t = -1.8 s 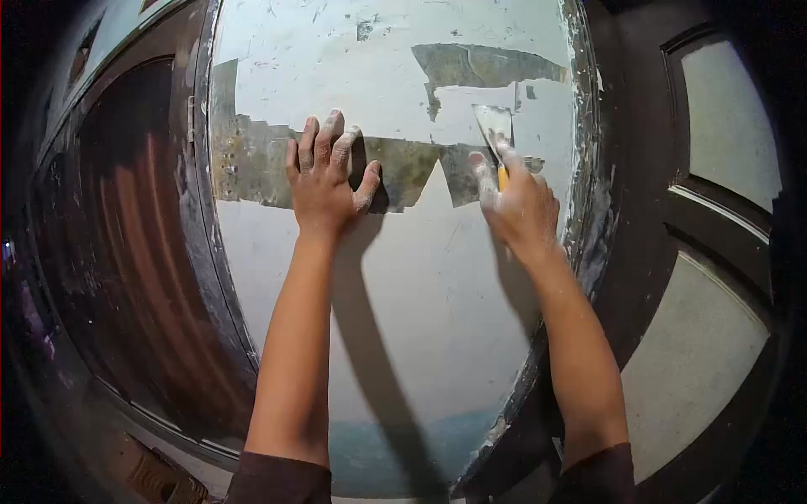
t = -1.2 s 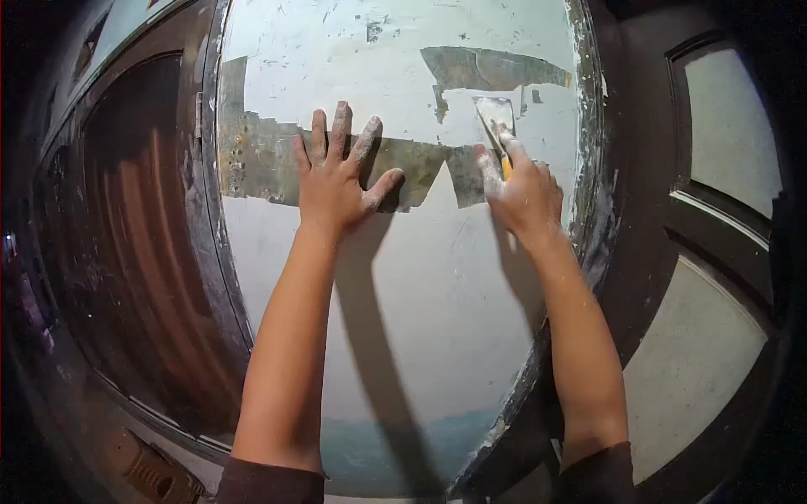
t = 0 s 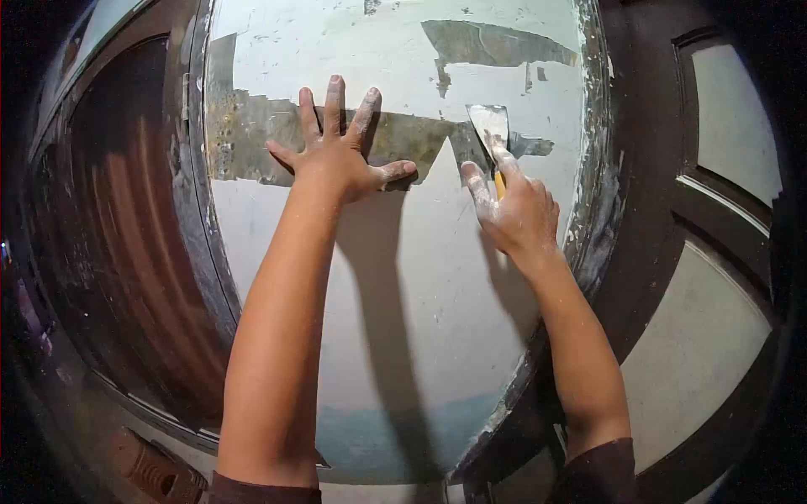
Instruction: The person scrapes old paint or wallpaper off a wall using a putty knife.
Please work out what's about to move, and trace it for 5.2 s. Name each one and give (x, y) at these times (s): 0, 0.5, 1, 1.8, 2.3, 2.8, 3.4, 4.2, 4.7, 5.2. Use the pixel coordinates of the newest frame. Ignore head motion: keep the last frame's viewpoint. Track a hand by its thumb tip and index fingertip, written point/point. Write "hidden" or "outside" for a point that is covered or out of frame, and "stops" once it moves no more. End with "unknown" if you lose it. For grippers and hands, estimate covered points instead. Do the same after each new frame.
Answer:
putty knife with yellow handle: (494, 146) (488, 116) (487, 131) (501, 132) (508, 116) (522, 140) (517, 147) (504, 147) (495, 131) (499, 142)
left hand: (416, 175)/(370, 97) (417, 176)/(368, 98) (409, 179)/(373, 98) (409, 184)/(371, 98) (410, 192)/(366, 99) (400, 198)/(367, 97) stops
right hand: (466, 171)/(494, 138) (465, 135)/(491, 113) (459, 156)/(489, 125) (481, 152)/(501, 125) (485, 133)/(506, 109) (500, 161)/(520, 133) (494, 172)/(514, 140) (481, 173)/(500, 143) (469, 156)/(493, 124) (473, 161)/(499, 133)

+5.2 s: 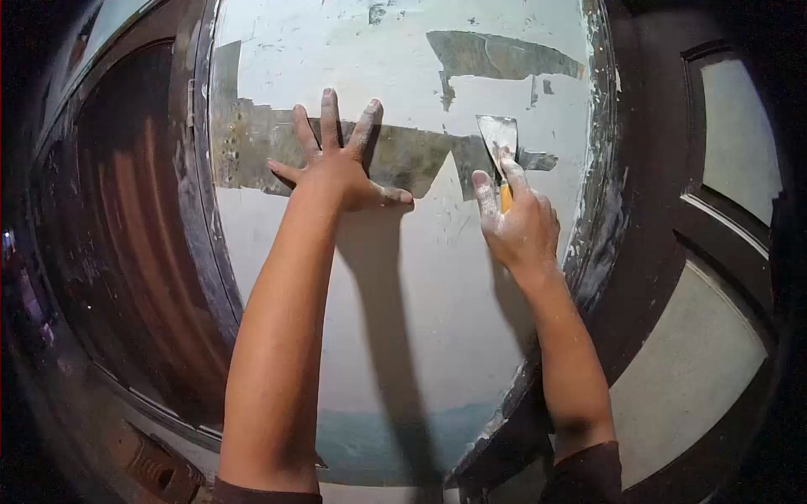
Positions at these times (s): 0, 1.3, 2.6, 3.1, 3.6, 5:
putty knife with yellow handle: (502, 157) (513, 161) (503, 172) (494, 144) (493, 143) (520, 134)
right hand: (475, 177)/(502, 148) (487, 180)/(514, 152) (477, 195)/(502, 161) (468, 165)/(495, 138) (469, 163)/(493, 138) (495, 158)/(520, 129)

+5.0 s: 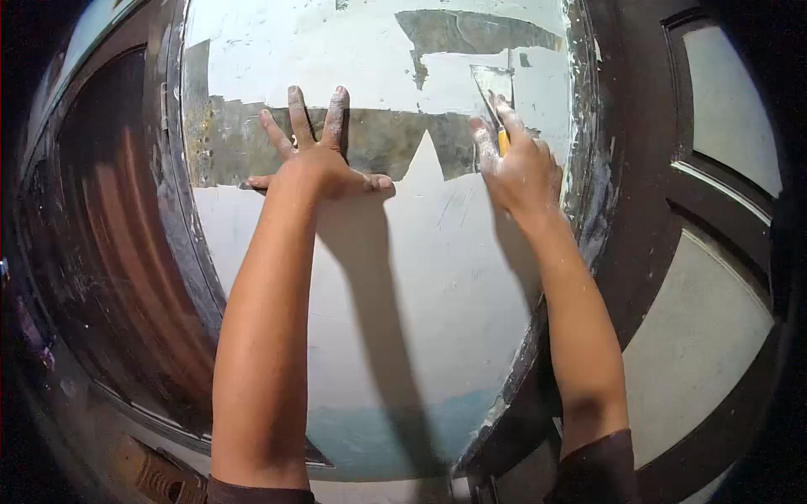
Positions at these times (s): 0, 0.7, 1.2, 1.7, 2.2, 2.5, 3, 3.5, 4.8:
putty knife with yellow handle: (498, 107) (499, 108) (505, 107) (505, 127) (507, 144) (504, 119) (510, 147) (498, 118) (484, 109)
right hand: (474, 134)/(498, 103) (478, 131)/(497, 100) (487, 127)/(501, 100) (486, 151)/(501, 120) (487, 172)/(504, 136) (489, 143)/(502, 114) (491, 172)/(505, 145) (480, 148)/(497, 114) (466, 137)/(484, 101)

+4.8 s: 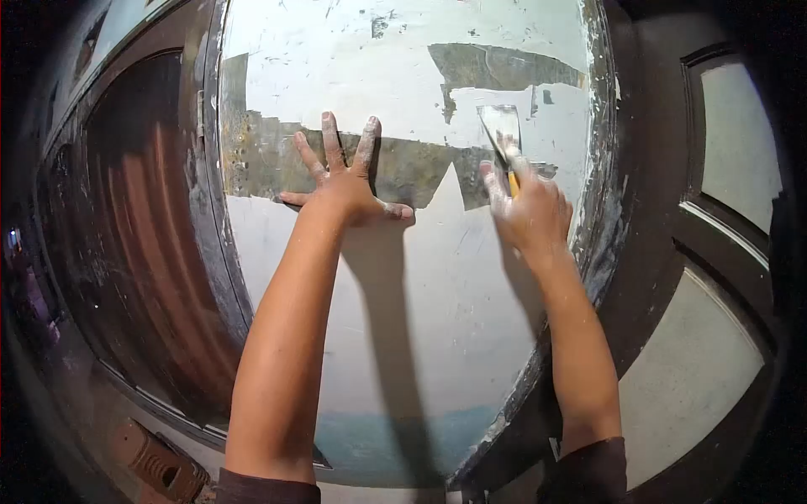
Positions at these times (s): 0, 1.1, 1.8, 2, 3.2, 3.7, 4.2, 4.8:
putty knife with yellow handle: (506, 146) (494, 151) (496, 150) (489, 135) (330, 168) (311, 168) (316, 168) (307, 164)
left hand: (415, 228)/(369, 126) (411, 225)/(370, 130) (403, 205)/(364, 135) (384, 158)/(366, 137) (326, 193)/(333, 156) (314, 194)/(320, 157) (308, 197)/(318, 154) (310, 188)/(311, 153)
right hand: (487, 172)/(506, 138) (467, 181)/(495, 146) (486, 178)/(498, 139) (479, 163)/(500, 130) (438, 137)/(459, 87) (437, 138)/(459, 89) (441, 139)/(459, 91) (430, 133)/(467, 94)

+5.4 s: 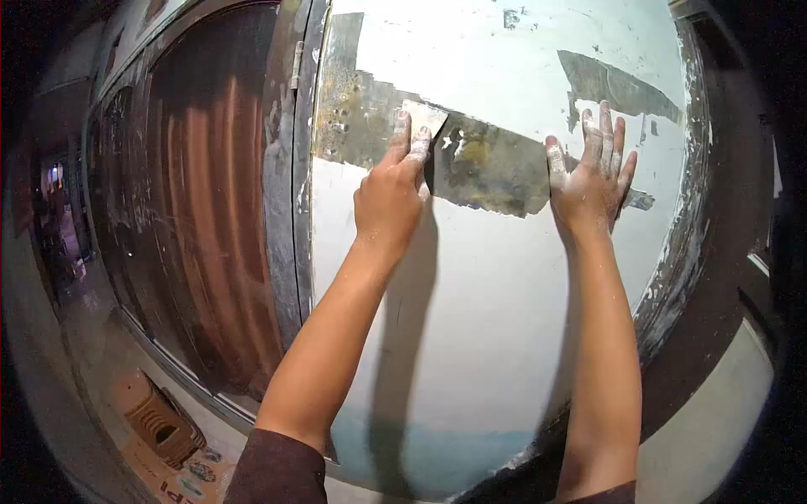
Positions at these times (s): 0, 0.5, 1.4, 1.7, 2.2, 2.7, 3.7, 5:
putty knife with yellow handle: (414, 139) (413, 132) (413, 118) (415, 106) (416, 98) (415, 100) (422, 147) (447, 149)
left hand: (410, 175)/(425, 134) (410, 170)/(422, 125) (405, 149)/(416, 114) (407, 133)/(420, 99) (410, 124)/(422, 87) (411, 121)/(425, 89) (423, 174)/(430, 136) (440, 174)/(453, 151)
right hand: (551, 141)/(590, 113) (553, 142)/(589, 114) (556, 142)/(589, 117) (558, 142)/(587, 116) (558, 143)/(587, 116) (557, 151)/(574, 102) (566, 155)/(579, 109) (565, 154)/(579, 111)

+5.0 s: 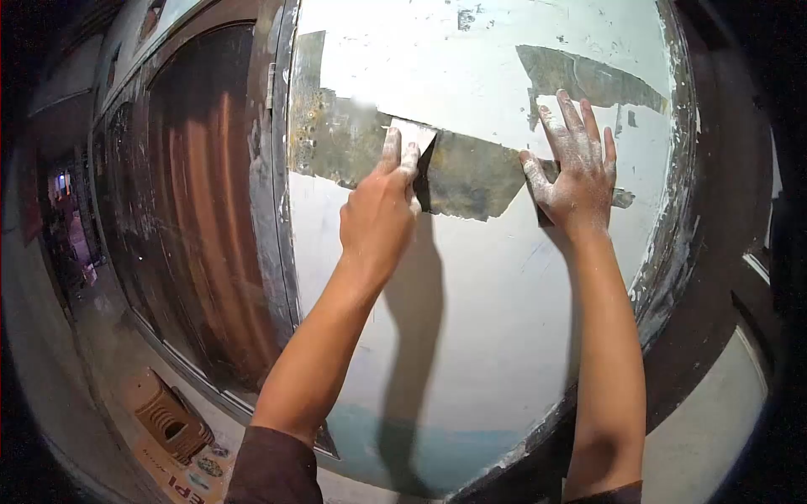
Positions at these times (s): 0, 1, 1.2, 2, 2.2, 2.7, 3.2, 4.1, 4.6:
putty knife with yellow handle: (405, 157) (433, 164) (436, 162) (375, 145) (365, 142) (350, 134) (342, 129) (326, 118) (318, 114)
left hand: (397, 183)/(412, 159) (429, 190)/(440, 157) (432, 194)/(442, 169) (371, 177)/(381, 132) (361, 171)/(376, 129) (341, 170)/(358, 126) (332, 164)/(352, 125) (308, 151)/(331, 113) (300, 140)/(324, 106)
right hand: (529, 153)/(542, 107) (531, 153)/(544, 110) (532, 154)/(544, 108) (533, 158)/(547, 118) (534, 156)/(547, 117) (534, 156)/(548, 117) (499, 114)/(511, 73) (471, 108)/(485, 64) (473, 110)/(486, 66)

